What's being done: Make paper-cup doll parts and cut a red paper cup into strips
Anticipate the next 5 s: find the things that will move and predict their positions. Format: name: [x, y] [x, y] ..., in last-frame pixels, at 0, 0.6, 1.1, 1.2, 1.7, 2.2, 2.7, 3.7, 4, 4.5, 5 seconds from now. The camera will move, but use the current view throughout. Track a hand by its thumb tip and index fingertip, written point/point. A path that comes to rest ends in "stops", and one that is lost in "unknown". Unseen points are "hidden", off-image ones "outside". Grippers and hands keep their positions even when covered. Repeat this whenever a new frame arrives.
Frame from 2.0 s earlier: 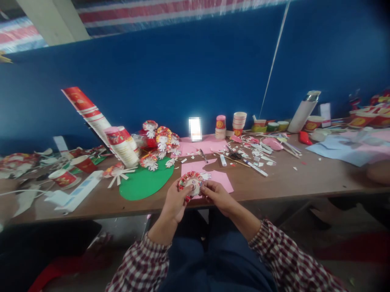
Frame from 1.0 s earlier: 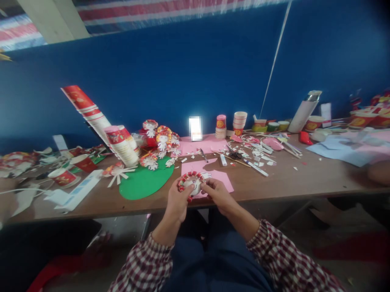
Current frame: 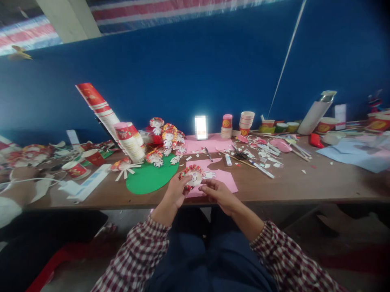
paper doll head with red fringe: [193, 175] [188, 173] [194, 157] [196, 154] [199, 151] [199, 150] [196, 148] [190, 146] stops
black-handled scissors: [239, 153] [239, 153] [239, 153] [239, 153] [237, 153] [238, 142] [218, 144] [202, 158] stops
left hand: [194, 175]/[192, 171] [191, 178]/[188, 171] [197, 160]/[193, 156] [199, 158]/[195, 154] [202, 151]/[199, 149] [201, 151]/[198, 150] [196, 149]/[193, 148] [190, 148]/[187, 146] stops
right hand: [201, 187]/[200, 182] [224, 185]/[222, 182] [236, 159]/[234, 158] [237, 154]/[235, 155] [237, 155]/[240, 154] [238, 145]/[238, 145] [216, 150]/[216, 145] [198, 160]/[197, 161] stops

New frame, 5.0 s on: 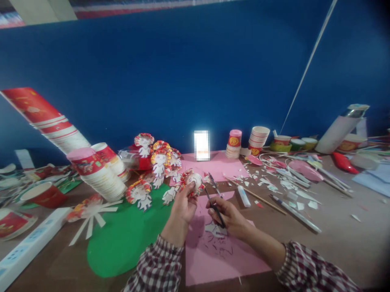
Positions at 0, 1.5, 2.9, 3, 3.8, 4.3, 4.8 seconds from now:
paper doll head with red fringe: [193, 182] [199, 184] stops
left hand: [194, 183]/[190, 180] [201, 186]/[196, 184] [203, 185]/[198, 182] stops
right hand: [207, 211]/[208, 211] [210, 212]/[207, 201] unknown

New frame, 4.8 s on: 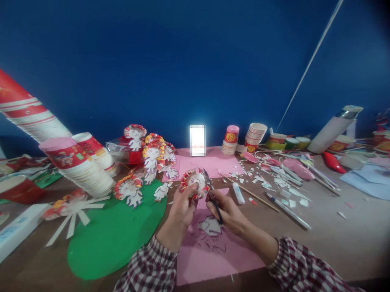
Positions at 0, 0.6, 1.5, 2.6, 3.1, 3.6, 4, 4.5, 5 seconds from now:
right hand: [207, 203]/[207, 204] [206, 204]/[208, 206] [207, 202]/[208, 204] [207, 204]/[208, 204] [208, 202]/[209, 203] [207, 202]/[209, 204] [207, 203]/[208, 203] [207, 202]/[207, 203] [212, 193]/[214, 197]

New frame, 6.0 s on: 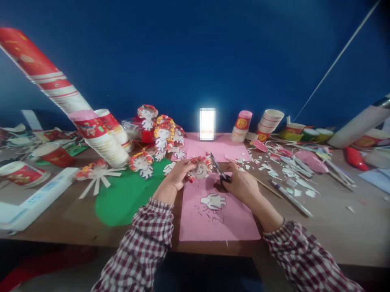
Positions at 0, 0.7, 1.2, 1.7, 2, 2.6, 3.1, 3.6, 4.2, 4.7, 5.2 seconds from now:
paper doll head with red fringe: [200, 169] [201, 173] [203, 174] [197, 163] [195, 160] [199, 161] [202, 163] stops
black-handled scissors: [219, 172] [219, 173] [227, 175] [223, 173] [218, 176] [214, 181] stops
left hand: [198, 166]/[201, 162] [203, 170]/[206, 166] [202, 170]/[205, 167] [197, 162]/[197, 157] [192, 161]/[190, 159] [203, 165]/[198, 161] [206, 166]/[202, 162] [211, 167]/[205, 164] [210, 167]/[206, 165] stops
right hand: [223, 179]/[228, 167] [224, 183]/[228, 174] [224, 174]/[225, 169] [217, 178]/[219, 169] [213, 189]/[213, 181] [208, 187]/[209, 184] [210, 185]/[211, 182] [211, 186]/[214, 183] stops

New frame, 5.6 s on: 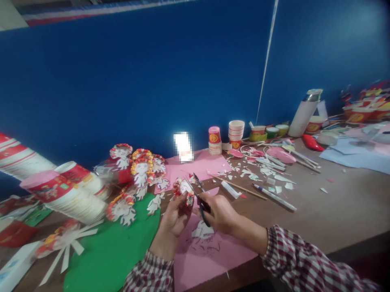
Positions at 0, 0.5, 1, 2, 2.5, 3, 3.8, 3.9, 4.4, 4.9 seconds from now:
paper doll head with red fringe: [183, 192] [183, 192] [183, 192] [184, 191] [183, 195] [175, 215] [176, 234] [174, 239] [178, 266] [180, 268]
black-handled scissors: [200, 203] [201, 203] [208, 190] [214, 184] [211, 188] [206, 191] [204, 194] [200, 197] [199, 194] [199, 194]
left hand: [188, 194]/[184, 192] [187, 193]/[184, 190] [186, 193]/[181, 190] [186, 193]/[184, 186] [184, 198]/[181, 191] [178, 219]/[175, 208] [178, 239]/[175, 223] [178, 247]/[174, 228] [176, 275]/[183, 253] [174, 286]/[185, 270]
right hand: [197, 209]/[201, 208] [198, 208]/[201, 208] [203, 195]/[206, 192] [216, 191]/[217, 183] [212, 196]/[216, 192] [213, 200]/[216, 195] [213, 207]/[218, 206] [211, 211]/[217, 210] [208, 225]/[203, 220] [208, 225]/[200, 219]

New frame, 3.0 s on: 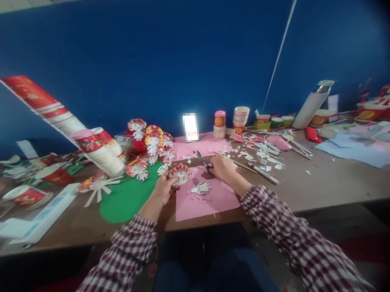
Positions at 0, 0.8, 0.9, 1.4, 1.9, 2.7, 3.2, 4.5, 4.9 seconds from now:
paper doll head with red fringe: [180, 174] [180, 184] [178, 187] [180, 202] [181, 202] [194, 188] [193, 189] [190, 189] [190, 187]
white paper doll body cutout: [201, 188] [201, 188] [201, 188] [201, 188] [199, 191] [211, 190] [228, 184] [222, 185] hidden
white glue stick: [223, 165] [223, 165] [223, 165] [223, 165] [223, 165] [223, 165] [223, 165] [202, 171] [192, 178]
left hand: [182, 176]/[180, 170] [181, 187]/[180, 178] [180, 191]/[179, 181] [178, 206]/[184, 195] [177, 211]/[184, 204] [193, 190]/[193, 186] [185, 189]/[195, 188] [193, 198]/[194, 191] [192, 199]/[192, 193]
right hand: [211, 169]/[214, 167] [210, 174]/[214, 175] [208, 176]/[213, 177] [204, 185]/[201, 182] [204, 185]/[199, 181] [214, 184]/[209, 182] [231, 178]/[228, 179] [205, 167]/[203, 167] [195, 178]/[192, 177]

